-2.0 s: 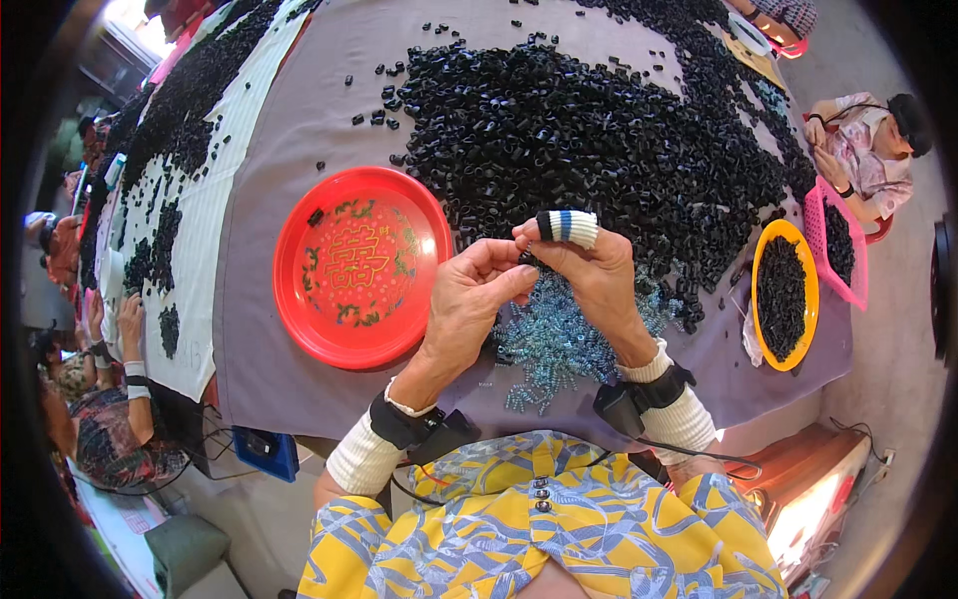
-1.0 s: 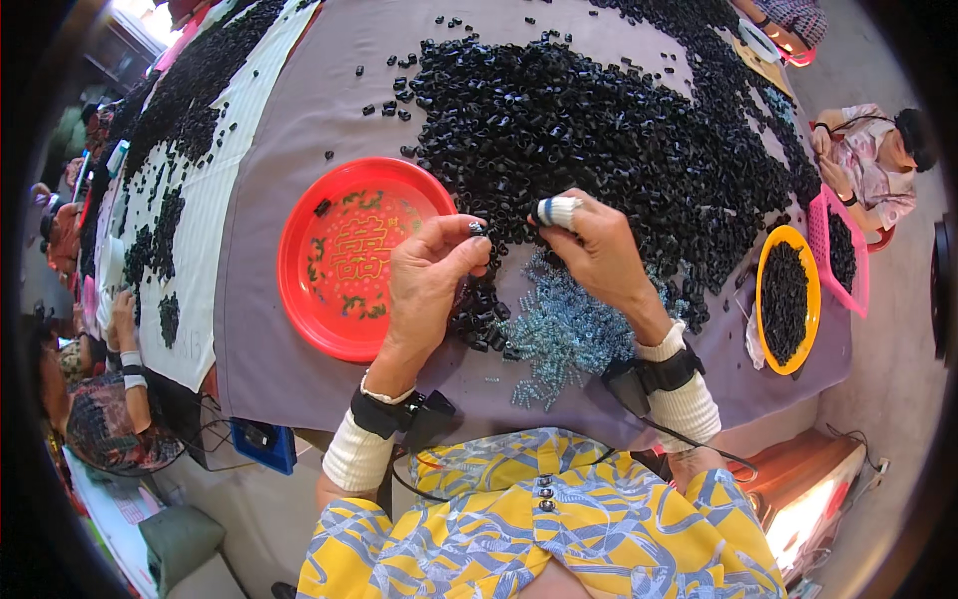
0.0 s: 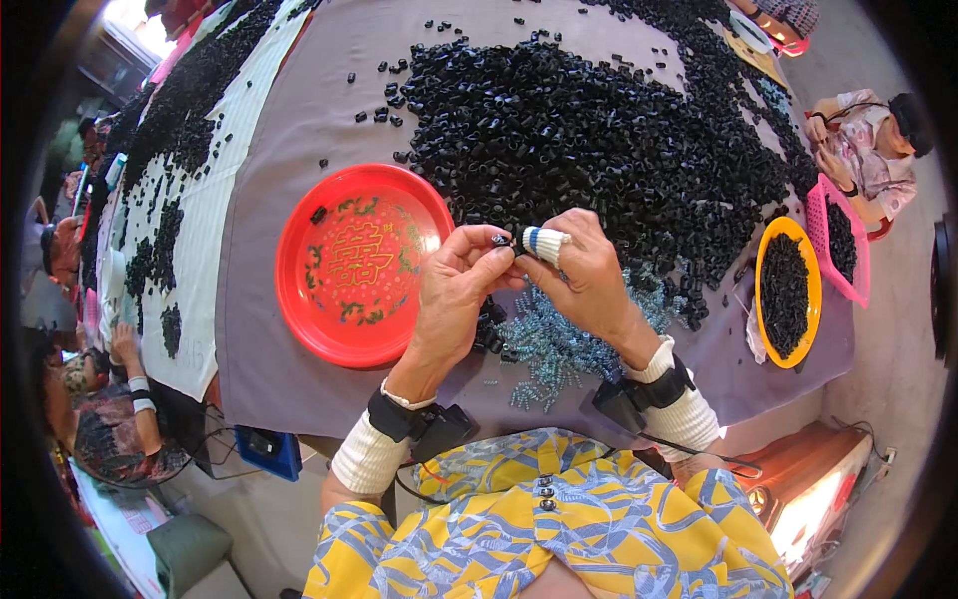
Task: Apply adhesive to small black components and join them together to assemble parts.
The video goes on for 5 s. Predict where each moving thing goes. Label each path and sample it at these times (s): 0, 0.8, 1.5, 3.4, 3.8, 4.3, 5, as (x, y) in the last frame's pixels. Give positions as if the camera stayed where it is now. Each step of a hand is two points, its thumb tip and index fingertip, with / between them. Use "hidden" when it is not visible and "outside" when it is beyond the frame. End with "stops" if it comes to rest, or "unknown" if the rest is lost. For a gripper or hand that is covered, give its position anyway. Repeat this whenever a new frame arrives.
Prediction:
small black plastic component: (501, 240) (497, 244) (496, 253) (515, 256) stops
left hand: (503, 249)/(504, 235) (497, 256)/(499, 237) (494, 260)/(501, 241) (510, 268)/(517, 242) (512, 269)/(518, 243) (513, 266)/(518, 243) (516, 274)/(521, 251)
right hand: (524, 260)/(532, 247) (541, 260)/(551, 252) (537, 253)/(546, 238) (534, 261)/(543, 246) (536, 263)/(541, 245) (533, 261)/(541, 246) (539, 269)/(546, 257)

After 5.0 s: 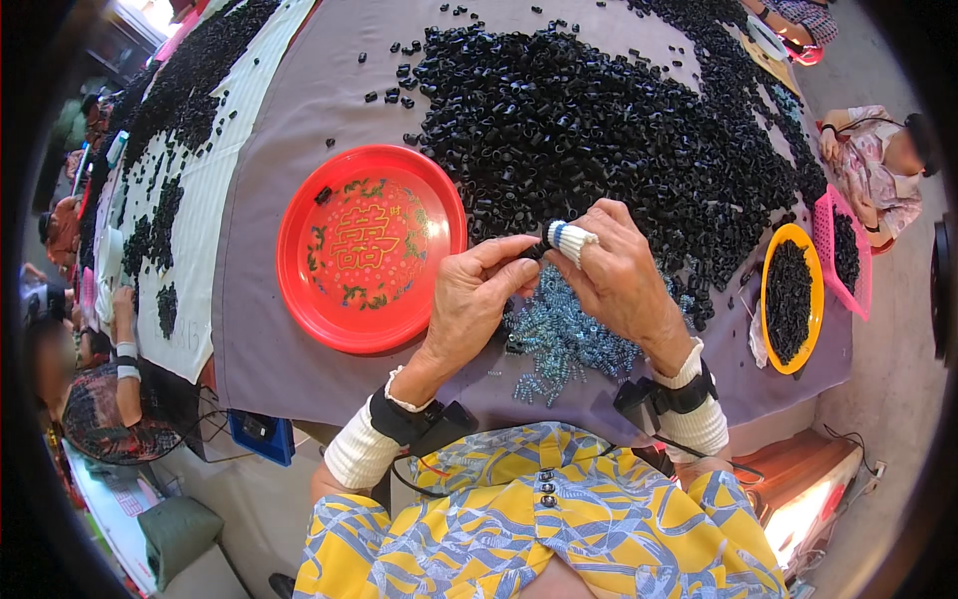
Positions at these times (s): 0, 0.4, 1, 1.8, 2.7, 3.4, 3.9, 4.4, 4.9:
small black plastic component: (533, 252) (533, 253) (530, 257) (531, 257) (520, 266) (506, 269) (388, 236) (323, 236) (323, 236)
left hand: (530, 264)/(535, 240) (527, 266)/(532, 242) (523, 270)/(528, 247) (520, 261)/(531, 245) (501, 264)/(519, 273) (483, 266)/(510, 276) (373, 240)/(407, 251) (407, 254)/(424, 261) (485, 240)/(500, 236)
right hand: (554, 260)/(562, 248) (553, 262)/(566, 257) (548, 270)/(558, 264) (526, 278)/(545, 262) (511, 282)/(539, 266) (505, 288)/(532, 272) (545, 245)/(567, 233) (520, 244)/(513, 236) (517, 260)/(521, 226)

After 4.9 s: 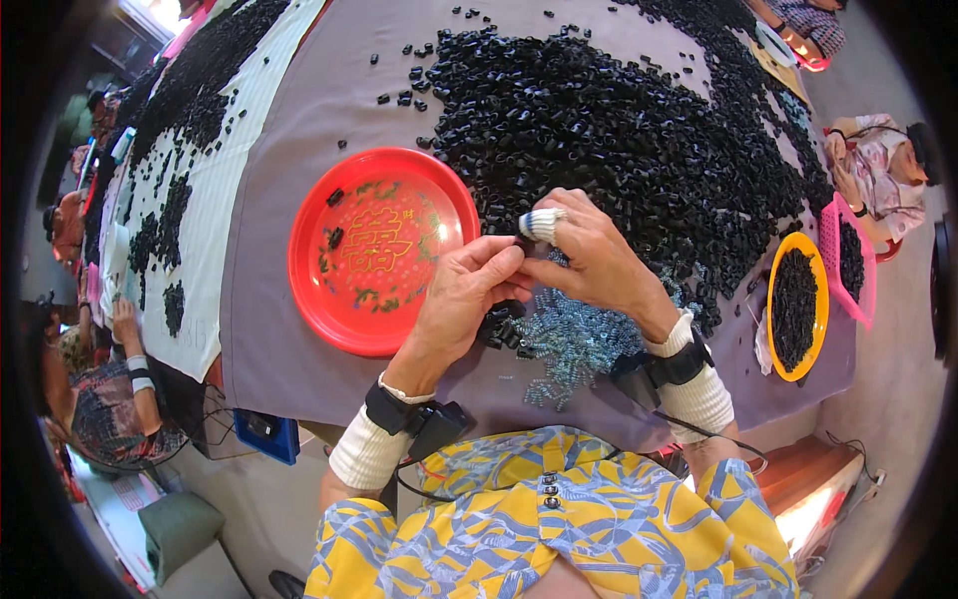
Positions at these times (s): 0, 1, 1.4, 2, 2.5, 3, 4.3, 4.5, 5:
small black plastic component: (524, 246) (521, 241) (526, 236) (530, 235) (516, 221) (486, 216) (526, 231) (531, 228) (542, 233)
left hand: (500, 246)/(514, 242) (518, 249)/(525, 238) (527, 246)/(532, 233) (528, 245)/(533, 223) (511, 230)/(517, 211) (481, 222)/(491, 209) (530, 238)/(534, 222) (535, 239)/(540, 219) (542, 248)/(545, 226)
right hand: (532, 267)/(537, 233) (552, 255)/(550, 232) (554, 247)/(563, 241) (547, 240)/(557, 235) (558, 237)/(556, 225) (539, 248)/(537, 243) (552, 243)/(563, 241) (566, 231)/(576, 224) (558, 237)/(565, 220)

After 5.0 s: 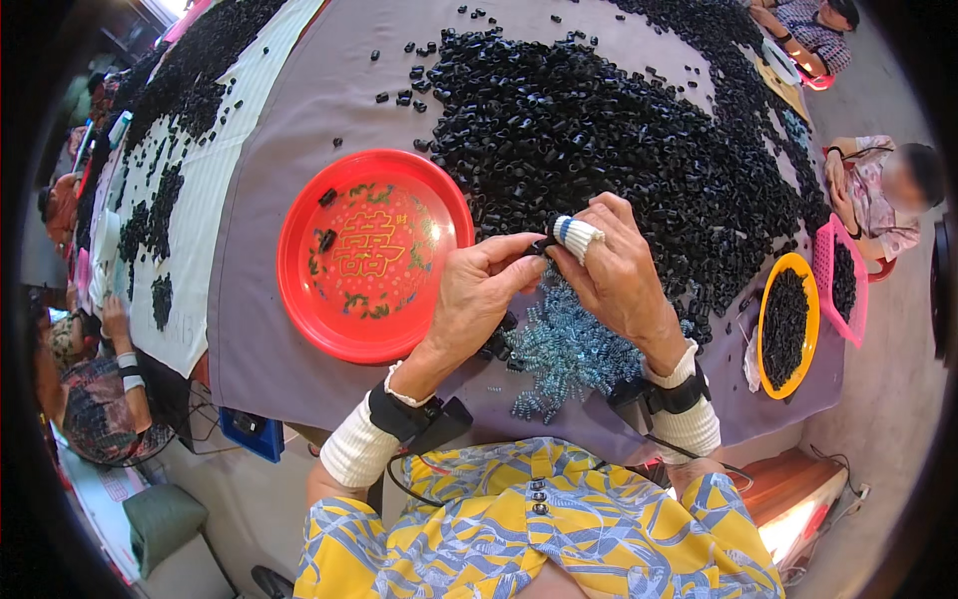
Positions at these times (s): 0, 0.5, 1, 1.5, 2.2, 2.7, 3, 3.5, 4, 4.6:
small black plastic component: (537, 247) (538, 250) (543, 255) (543, 252) (536, 257) (532, 262) (528, 266) stops
left hand: (536, 262)/(541, 239) (537, 266)/(541, 244) (541, 272)/(544, 246) (542, 269)/(544, 242) (528, 268)/(535, 248) (519, 275)/(529, 255) (517, 276)/(526, 258) (504, 259)/(525, 268) (501, 262)/(520, 271) (497, 259)/(518, 271)
right hand: (554, 252)/(562, 235) (556, 254)/(564, 236) (558, 261)/(568, 248) (559, 259)/(565, 246) (556, 264)/(566, 263) (550, 277)/(559, 276) (539, 281)/(553, 275) (517, 278)/(543, 259) (511, 285)/(540, 265) (514, 280)/(546, 268)

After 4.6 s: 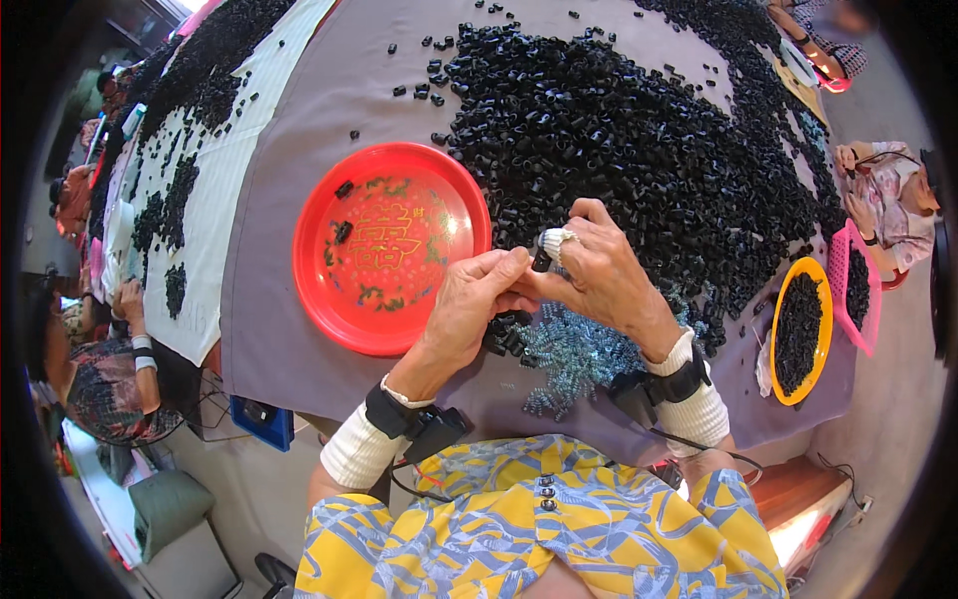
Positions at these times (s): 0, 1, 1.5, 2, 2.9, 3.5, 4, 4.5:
small black plastic component: (539, 259) (383, 239) stops
small black plastic component: hidden hidden hidden (527, 243) (494, 233) (495, 237) (503, 245) (527, 257)
left hand: (513, 254)/(533, 267) (447, 248)/(459, 256) (460, 246)/(471, 252) (514, 255)/(518, 243) (485, 240)/(493, 224) (489, 245)/(493, 226) (496, 251)/(502, 236) (532, 265)/(531, 251)
right hand: (529, 276)/(561, 264) (542, 286)/(540, 281) (521, 251)/(512, 240) (532, 260)/(542, 237) (570, 248)/(572, 243) (566, 267)/(566, 261) (546, 279)/(551, 272) (547, 278)/(564, 266)

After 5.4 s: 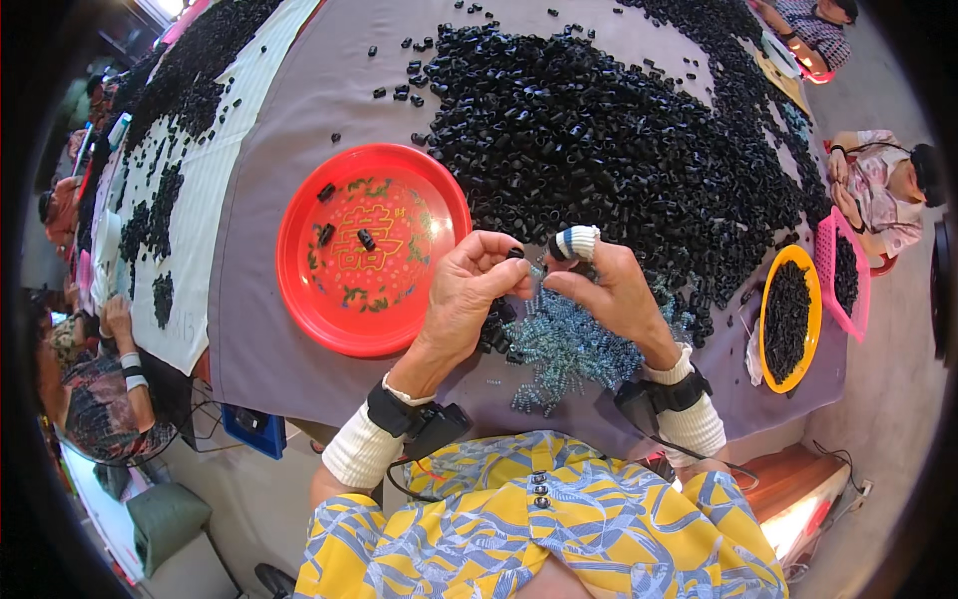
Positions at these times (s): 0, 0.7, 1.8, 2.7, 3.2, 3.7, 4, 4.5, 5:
small black plastic component: (515, 255) (511, 254) (499, 252) (471, 242) (491, 244) (504, 240) (509, 238) (516, 238) (519, 239)
left hand: (522, 262)/(520, 248) (514, 263)/(514, 246) (495, 266)/(499, 242) (468, 249)/(473, 236) (491, 249)/(493, 233) (500, 249)/(503, 229) (505, 249)/(511, 229) stops
right hand: (550, 275)/(550, 261) (546, 287)/(551, 271) (514, 254)/(531, 250) (514, 273)/(517, 263) (516, 259)/(522, 246) (522, 243)/(535, 232) (525, 248)/(538, 238) (534, 247)/(544, 238) (538, 249)/(543, 243)

